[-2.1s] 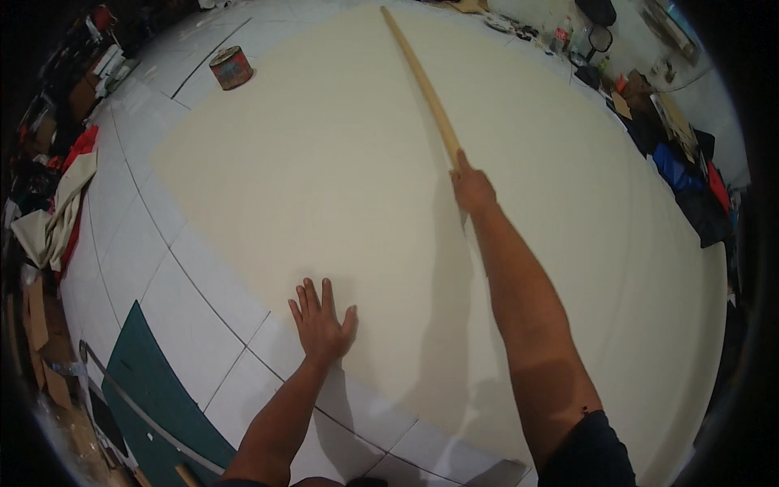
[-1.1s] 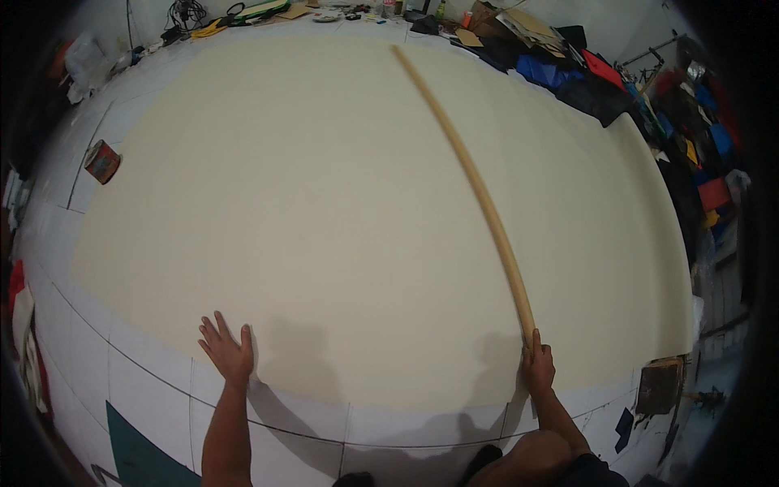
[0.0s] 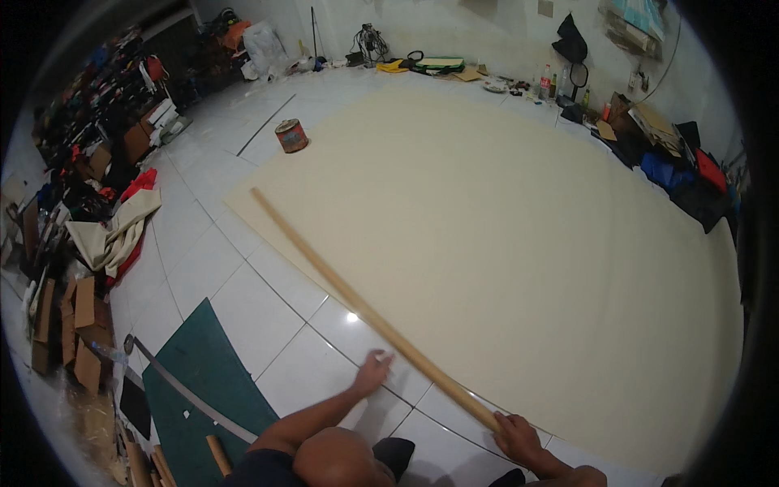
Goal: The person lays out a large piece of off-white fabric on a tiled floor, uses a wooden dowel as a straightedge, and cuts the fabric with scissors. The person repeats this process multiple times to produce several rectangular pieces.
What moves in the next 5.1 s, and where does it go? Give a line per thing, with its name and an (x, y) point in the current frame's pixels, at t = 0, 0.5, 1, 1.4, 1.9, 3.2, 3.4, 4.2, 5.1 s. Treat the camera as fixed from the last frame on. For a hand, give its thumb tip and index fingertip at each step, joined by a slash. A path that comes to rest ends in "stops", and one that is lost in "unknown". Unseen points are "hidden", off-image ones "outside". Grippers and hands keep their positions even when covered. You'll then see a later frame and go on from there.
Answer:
long wooden dowel: (368, 314) (315, 334) (307, 333) stops
orange-handled scissors: hidden hidden outside outside (516, 476) (524, 462) (525, 461) (548, 425) (573, 385)
left hand: (393, 358)/(383, 356) (333, 338)/(310, 332) (385, 311)/(391, 292) (519, 433)/(540, 410) (521, 434)/(532, 428) (535, 434)/(540, 431) (535, 435)/(539, 432) (523, 446)/(534, 432) (530, 451)/(546, 431)
right hand: (493, 440)/(498, 415) (539, 425)/(541, 424) outside outside (507, 486)/outside (518, 467)/(514, 467) (520, 464)/(513, 467) (547, 424)/(534, 430) (574, 381)/(559, 400)

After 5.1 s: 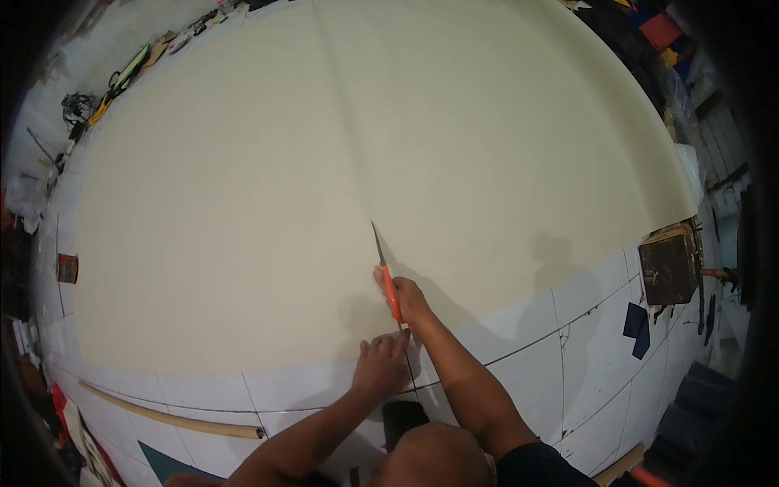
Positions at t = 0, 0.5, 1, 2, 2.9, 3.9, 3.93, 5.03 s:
orange-handled scissors: (386, 273) (377, 255) (367, 214) (342, 132) (341, 111) (328, 53) (327, 54) (318, 26)
left hand: (403, 368)/(402, 336) (400, 367)/(404, 339) (402, 375)/(403, 341) (402, 351)/(391, 311) (368, 207)/(339, 184) (354, 196)/(330, 181) (340, 168)/(320, 157) (317, 78)/(301, 72)
right hand: (378, 272)/(387, 296) (371, 260)/(383, 281) (360, 220)/(376, 246) (333, 129)/(347, 158) (339, 132)/(348, 156) (324, 65)/(337, 83) (325, 65)/(337, 87) (317, 40)/(327, 54)

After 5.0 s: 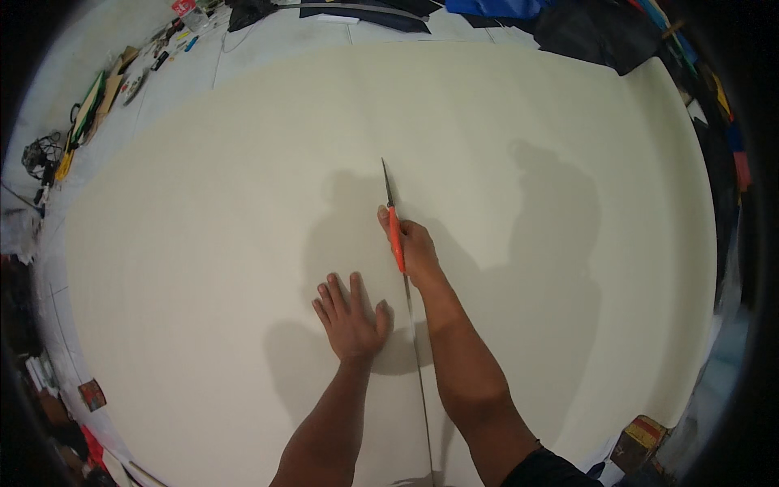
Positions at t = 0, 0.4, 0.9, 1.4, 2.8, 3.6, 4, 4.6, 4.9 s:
orange-handled scissors: (393, 215) (368, 123) (355, 65) (449, 288) outside outside stops
large off-white fabric sheet: (542, 237) (542, 237) (542, 237) (542, 237) (542, 237) (542, 237) (592, 424) (691, 396) (707, 395)
left hand: (381, 304)/(350, 275) (383, 311)/(353, 283) (387, 321)/(359, 292) (385, 317)/(358, 288) outside outside outside outside (632, 481)/(609, 464)
right hand: (380, 208)/(399, 240) (360, 125)/(384, 158) (345, 64)/(367, 89) (435, 308)/(444, 293) outside outside outside/(526, 481) outside unknown

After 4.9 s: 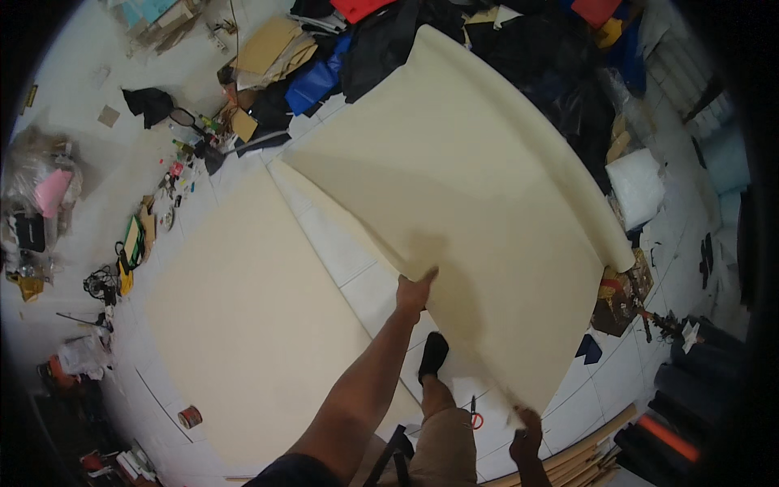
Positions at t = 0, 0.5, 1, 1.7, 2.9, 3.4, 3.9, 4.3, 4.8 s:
large off-white fabric sheet: (469, 207) (424, 170) (329, 224) (220, 326) (125, 390) (117, 400) (142, 413) (188, 401) (189, 383)
left hand: (425, 279)/(411, 276) (377, 303)/(373, 285) (240, 240)/(243, 237) (167, 319)/(170, 309) (114, 351)/(116, 345) (105, 361)/(107, 355) (113, 374)/(116, 371) (155, 374)/(160, 376) (166, 346)/(171, 343)
right hand: (516, 427)/(522, 408) (437, 394)/(448, 383) (337, 480)/(345, 479) (248, 472)/(252, 474) (174, 463)/(180, 467) (154, 453)/(158, 456) (164, 455)/(166, 458) (205, 450)/(205, 450) (219, 447)/(221, 448)

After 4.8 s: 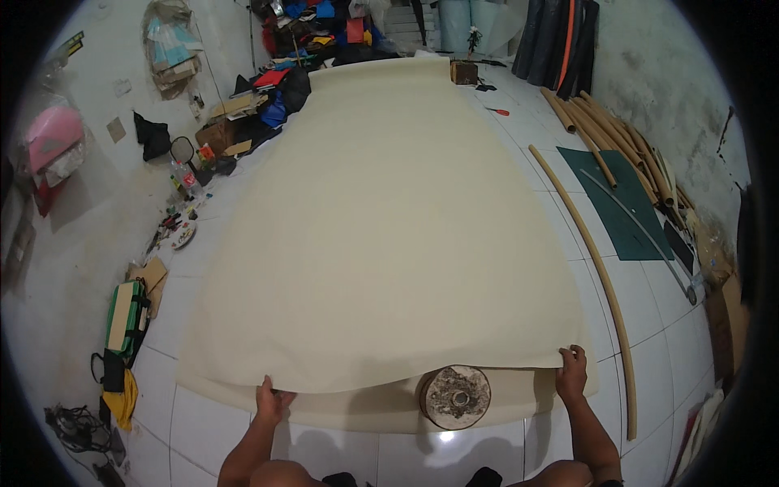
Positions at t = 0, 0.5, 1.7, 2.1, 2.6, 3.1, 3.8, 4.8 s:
red tin can: (454, 397) (454, 397) (450, 436) (443, 466) stops
large off-white fabric sheet: (383, 225) (403, 238) (415, 260) (418, 266) (439, 271) (446, 270) (454, 281) (446, 303)
left hand: (271, 377)/(276, 377) (273, 387)/(265, 383) (303, 388)/(310, 394) (301, 387)/(308, 393) (267, 381)/(276, 383) (257, 408)/(253, 399) (258, 400)/(262, 407) (258, 400)/(259, 412)
right hand: (563, 371)/(565, 351) (583, 351)/(589, 335) (441, 449)/(450, 434) (437, 481)/(443, 463) (571, 368)/(576, 380) (587, 379)/(584, 391) (596, 384)/(602, 384) (596, 385)/(600, 384)

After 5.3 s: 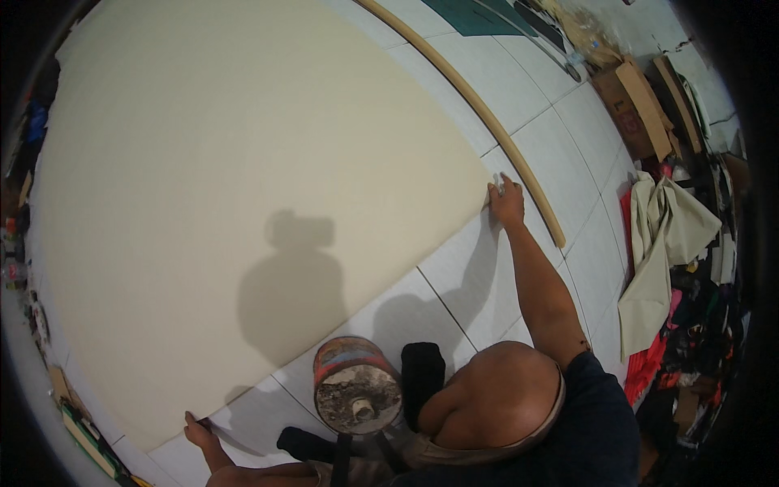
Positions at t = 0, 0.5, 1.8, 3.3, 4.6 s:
red tin can: (357, 385) (357, 385) (348, 392) (306, 332) (296, 337)
large off-white fabric sheet: (231, 183) (216, 206) (198, 195) stops
left hand: (184, 411)/(194, 419) (206, 415)/(200, 418) (254, 386)/(236, 375) outside (275, 365)/(246, 365)
right hand: (494, 184)/(504, 173) (390, 282)/(381, 265) (366, 360)/(357, 339) (538, 424)/(532, 405) (478, 202)/(487, 198)

